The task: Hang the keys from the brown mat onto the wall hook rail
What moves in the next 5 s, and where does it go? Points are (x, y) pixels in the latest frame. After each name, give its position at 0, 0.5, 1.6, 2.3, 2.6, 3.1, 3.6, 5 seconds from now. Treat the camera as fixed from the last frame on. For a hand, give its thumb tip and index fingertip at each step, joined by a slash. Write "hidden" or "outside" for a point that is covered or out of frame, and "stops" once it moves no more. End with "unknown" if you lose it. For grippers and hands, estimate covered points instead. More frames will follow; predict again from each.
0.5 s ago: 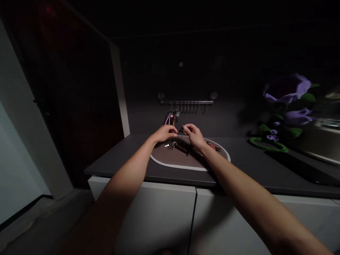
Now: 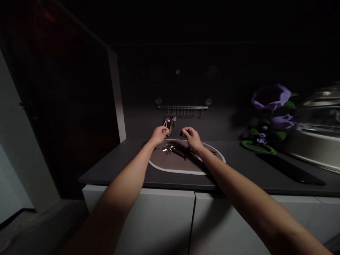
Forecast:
small black key bunch: (181, 133) (182, 121) (178, 117) stops
left hand: (169, 131)/(170, 132) (168, 132)/(169, 133) (167, 133)/(168, 134) (168, 136)/(168, 136) (167, 136)/(168, 136) (166, 136)/(167, 137) (168, 140)/(165, 142) (177, 137)/(176, 138)
right hand: (182, 129)/(182, 131) (182, 116)/(182, 119) (180, 112)/(180, 114) (180, 115)/(179, 116) (180, 116)/(179, 116) (180, 116)/(179, 117) (179, 128)/(178, 128) (178, 137)/(178, 136)

